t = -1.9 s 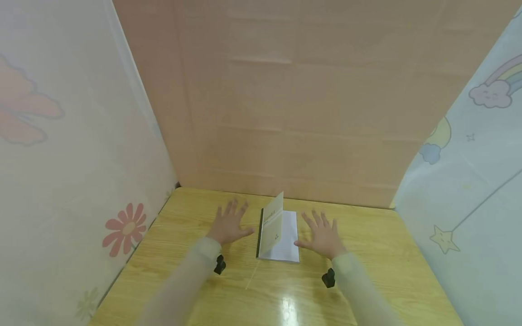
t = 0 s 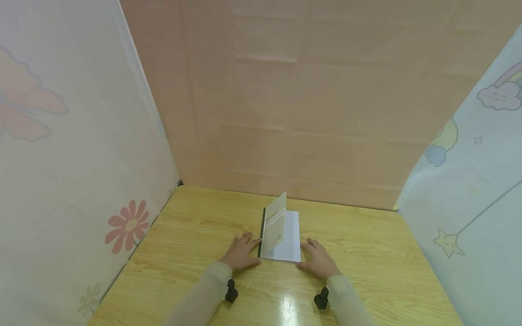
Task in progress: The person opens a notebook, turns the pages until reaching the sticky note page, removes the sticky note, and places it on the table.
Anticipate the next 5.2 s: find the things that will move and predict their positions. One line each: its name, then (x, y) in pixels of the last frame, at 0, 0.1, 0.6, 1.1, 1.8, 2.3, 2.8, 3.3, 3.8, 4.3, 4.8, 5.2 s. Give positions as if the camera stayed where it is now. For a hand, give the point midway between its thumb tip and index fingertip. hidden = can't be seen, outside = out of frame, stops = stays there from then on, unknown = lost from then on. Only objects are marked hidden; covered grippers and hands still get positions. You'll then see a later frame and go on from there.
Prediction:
notebook with beige cover: (280, 235) (280, 235) (280, 235) (280, 235) (280, 235) (282, 235) (281, 235) (275, 232) (267, 230) (262, 230) stops
left hand: (265, 253) (265, 253) (264, 252) (277, 235) (294, 236) (292, 237) (282, 233) (260, 229) (241, 230) (229, 237) (227, 242) (226, 244)

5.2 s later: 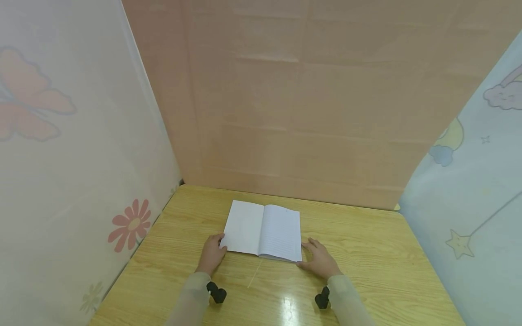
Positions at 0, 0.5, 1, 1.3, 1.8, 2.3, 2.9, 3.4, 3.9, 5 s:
left hand: (227, 244) (228, 245) (227, 244) (227, 233) (248, 214) (276, 219) (292, 240) (292, 254) (292, 260) (289, 255)

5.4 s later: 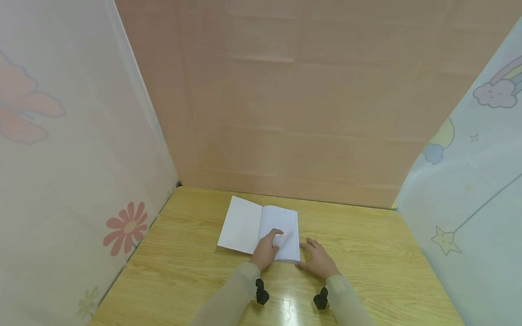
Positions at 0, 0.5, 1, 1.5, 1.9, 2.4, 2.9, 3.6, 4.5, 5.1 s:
left hand: (285, 244) (277, 236) (258, 231) (239, 237) (230, 244) (230, 248) (230, 248) (240, 236) (292, 258) (290, 257)

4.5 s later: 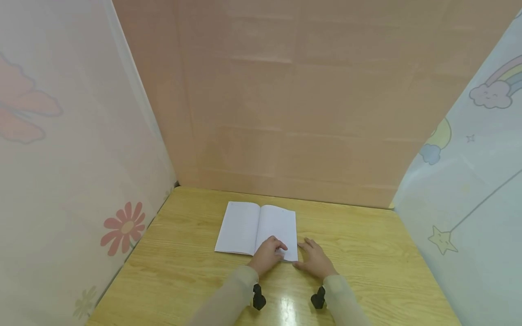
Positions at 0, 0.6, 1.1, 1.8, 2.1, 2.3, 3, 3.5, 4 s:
left hand: (289, 258) (287, 257) (283, 251) (279, 248) (271, 240) (266, 237) (246, 235) (237, 238) (231, 242)

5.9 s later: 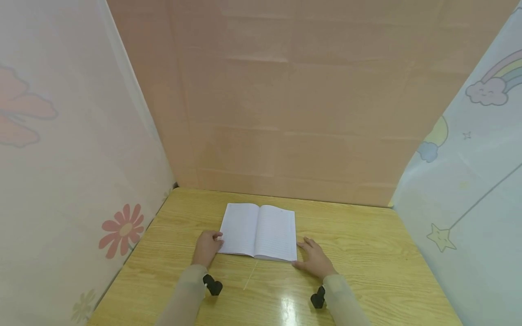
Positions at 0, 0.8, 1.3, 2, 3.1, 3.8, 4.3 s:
left hand: (225, 242) (273, 233) (286, 250) (286, 260) (284, 257) (282, 245) (279, 244)

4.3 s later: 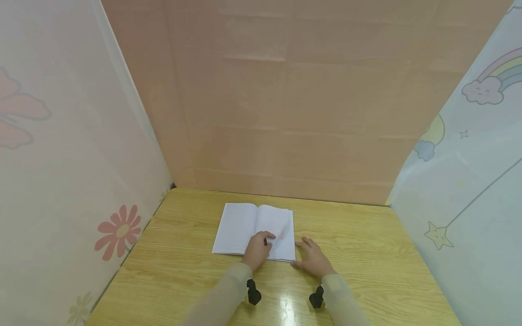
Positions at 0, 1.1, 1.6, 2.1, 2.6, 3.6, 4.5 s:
left hand: (277, 244) (232, 240) (224, 245) (221, 251) stops

